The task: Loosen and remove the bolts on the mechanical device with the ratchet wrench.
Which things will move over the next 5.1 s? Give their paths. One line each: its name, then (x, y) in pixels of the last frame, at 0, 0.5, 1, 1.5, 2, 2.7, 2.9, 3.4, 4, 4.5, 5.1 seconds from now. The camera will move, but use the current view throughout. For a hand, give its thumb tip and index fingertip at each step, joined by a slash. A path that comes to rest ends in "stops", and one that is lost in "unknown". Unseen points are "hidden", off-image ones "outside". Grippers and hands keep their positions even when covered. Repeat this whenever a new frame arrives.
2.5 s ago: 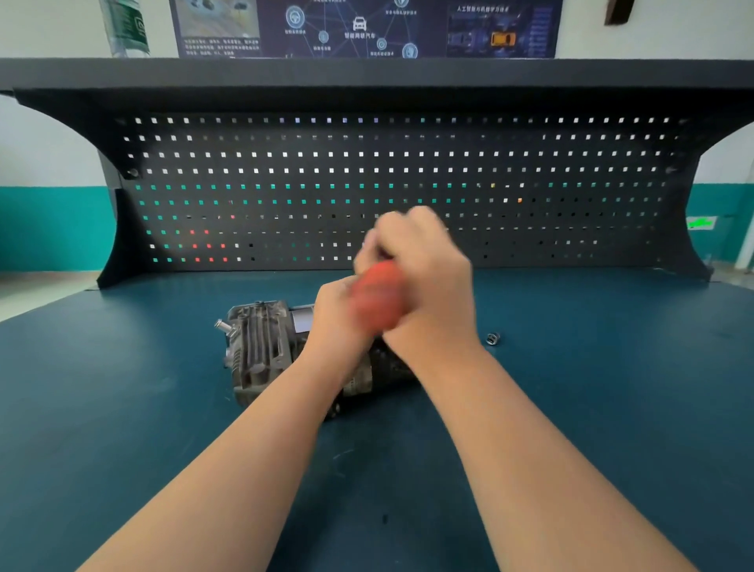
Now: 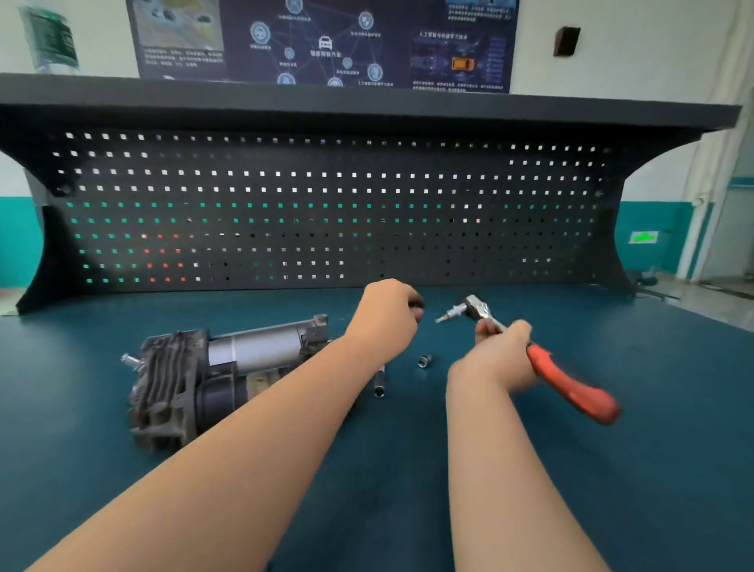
ratchet wrench with red handle: hidden hidden (520, 346) (431, 306) (386, 334) (386, 330) (368, 335) (367, 342) (381, 320) (375, 334) (405, 323)
black and silver compressor unit: (230, 383) (230, 383) (236, 381) (211, 400) (215, 414) (205, 410) stops

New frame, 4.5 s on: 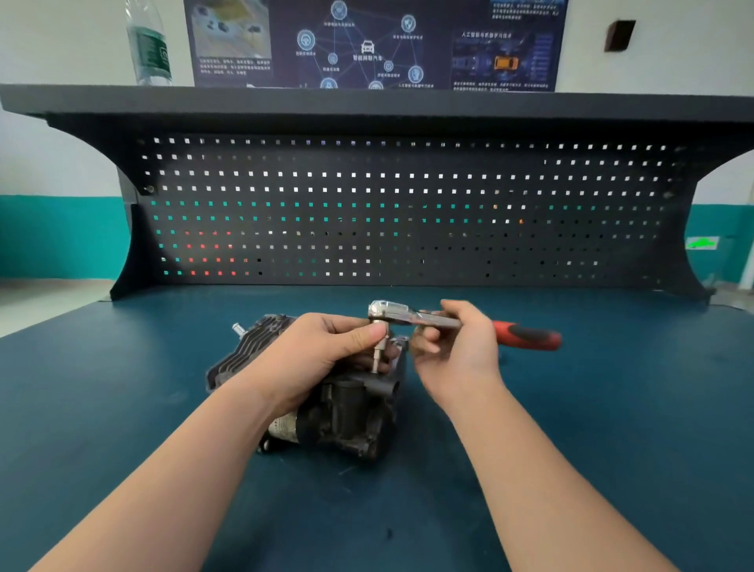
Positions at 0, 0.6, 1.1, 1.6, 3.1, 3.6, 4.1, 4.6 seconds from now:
ratchet wrench with red handle: (474, 327) (501, 317) (488, 321) (475, 312) (482, 312) (477, 321) (458, 327) (473, 314)
left hand: (389, 335)/(399, 344) (380, 326)/(398, 346) (385, 345)/(390, 355) (386, 349)/(391, 360) (382, 337)/(396, 349) (387, 338)/(400, 344) (386, 342)/(398, 352) (384, 340)/(396, 352)
right hand: (434, 310)/(442, 322) (460, 296)/(461, 302) (444, 298)/(443, 305) (444, 267)/(440, 300) (440, 281)/(443, 306) (440, 296)/(441, 308) (414, 277)/(425, 322) (432, 272)/(431, 307)

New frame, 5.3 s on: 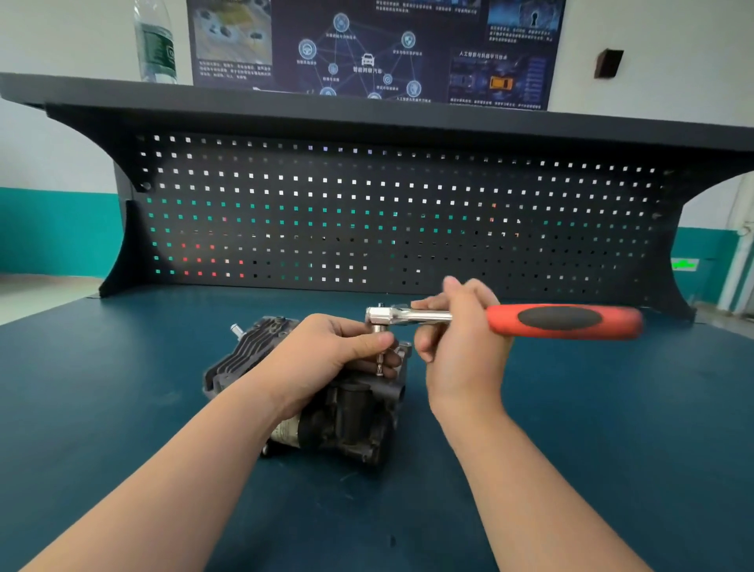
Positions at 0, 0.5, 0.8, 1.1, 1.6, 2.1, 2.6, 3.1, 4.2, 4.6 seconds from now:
ratchet wrench with red handle: (490, 318) (479, 331) (458, 334) (500, 323) (383, 390) (486, 327) (494, 320) (463, 333) (486, 314) (477, 324)
left hand: (395, 346)/(402, 354) (396, 345)/(404, 348) (400, 332)/(412, 349) (395, 347)/(399, 354) (367, 336)/(379, 365) (402, 341)/(404, 354) (399, 339)/(399, 356) (394, 340)/(403, 356) (400, 337)/(402, 357) (401, 337)/(402, 352)
right hand: (445, 282)/(447, 314) (448, 302)/(448, 318) (420, 278)/(434, 323) (449, 283)/(446, 318) (360, 294)/(386, 334) (442, 316)/(440, 300) (445, 298)/(441, 288) (429, 303)/(418, 295) (432, 296)/(426, 290) (452, 282)/(439, 304)

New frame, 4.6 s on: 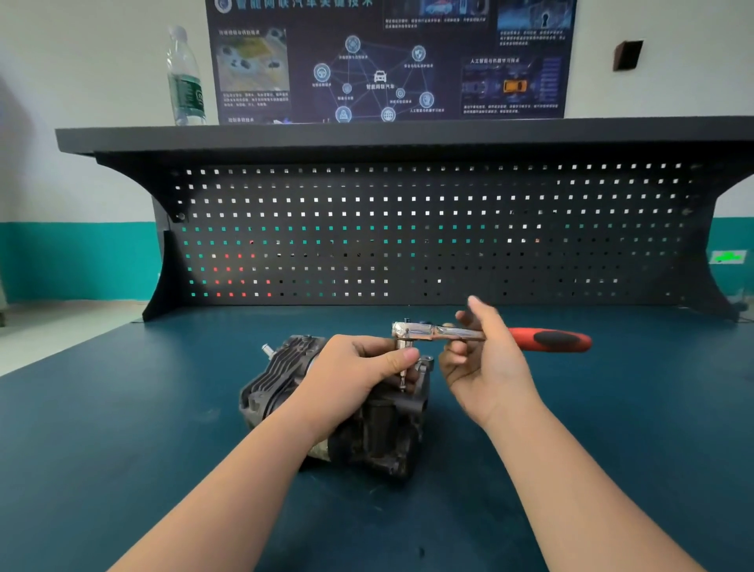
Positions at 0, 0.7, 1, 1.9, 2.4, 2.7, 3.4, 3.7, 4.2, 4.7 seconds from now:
ratchet wrench with red handle: (495, 337) (462, 386) (495, 350) (464, 371) (486, 343) (514, 328) (507, 328) (484, 334) (505, 332) (501, 338)
right hand: (468, 296)/(457, 318) (415, 304)/(413, 338) (460, 293)/(451, 330) (430, 302)/(435, 351) (466, 319)/(471, 334) (483, 290)/(468, 322) (469, 299)/(460, 321) (436, 286)/(431, 335) (471, 304)/(468, 324) (471, 315)/(469, 330)

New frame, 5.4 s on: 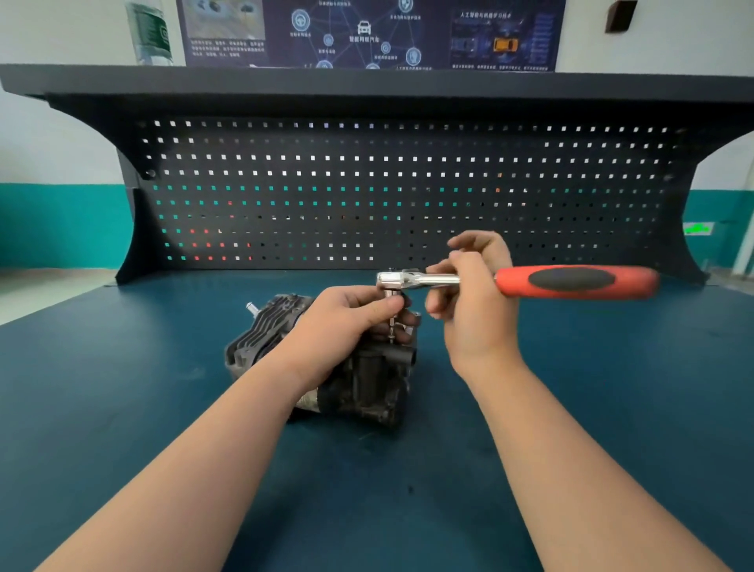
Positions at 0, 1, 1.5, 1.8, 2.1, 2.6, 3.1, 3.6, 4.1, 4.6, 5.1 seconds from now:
ratchet wrench with red handle: (501, 281) (483, 292) (454, 305) (480, 293) (482, 269) (476, 292) (447, 296) (489, 276) (486, 275) (434, 269) (474, 301)
left hand: (402, 302)/(412, 308) (408, 309)/(411, 306) (405, 315)/(421, 324) (406, 309)/(411, 316) (407, 308)/(412, 318) (403, 306)/(412, 312) (399, 304)/(411, 309) (405, 302)/(403, 311) (402, 307)/(405, 306) (399, 309)/(395, 312) (411, 306)/(395, 310)
right hand: (450, 255)/(452, 244) (447, 280)/(452, 282) (417, 259)/(408, 249) (445, 283)/(450, 286) (449, 243)/(453, 239) (443, 279)/(449, 284) (409, 241)/(414, 250) (451, 257)/(456, 262) (447, 255)/(451, 263) (399, 248)/(398, 266) (453, 285)/(459, 293)

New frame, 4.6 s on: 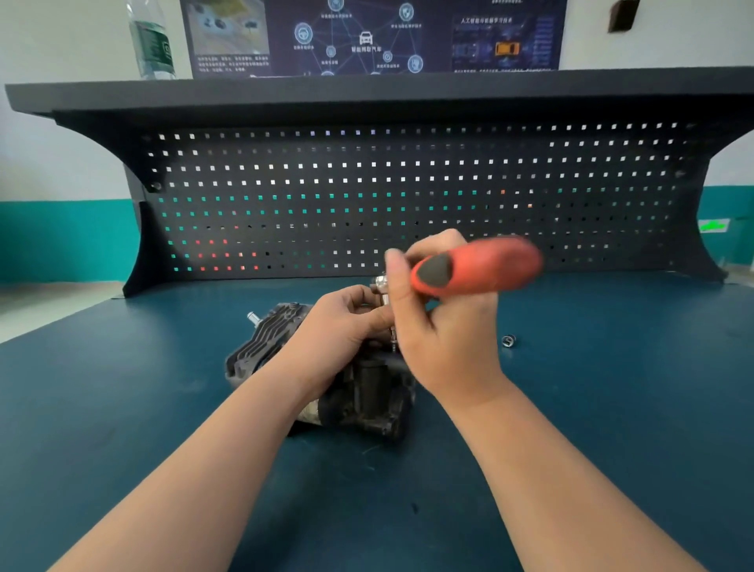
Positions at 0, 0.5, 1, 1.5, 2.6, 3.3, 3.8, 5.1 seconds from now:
ratchet wrench with red handle: (436, 274) (480, 306) (503, 273) (441, 318) (482, 278) (484, 280) (494, 264) (480, 286)
left hand: (402, 316)/(398, 319) (414, 313)/(397, 317) (410, 317)/(416, 314) (407, 317)/(411, 324) (404, 309)/(410, 311) (403, 345)/(406, 318) (407, 341)/(400, 314) (398, 304)/(409, 314)
right hand: (397, 252)/(397, 271) (458, 289)/(464, 298) (457, 246)/(467, 274) (393, 248)/(415, 289) (450, 261)/(459, 274) (440, 229)/(451, 276) (441, 227)/(451, 253) (450, 266)/(458, 278)

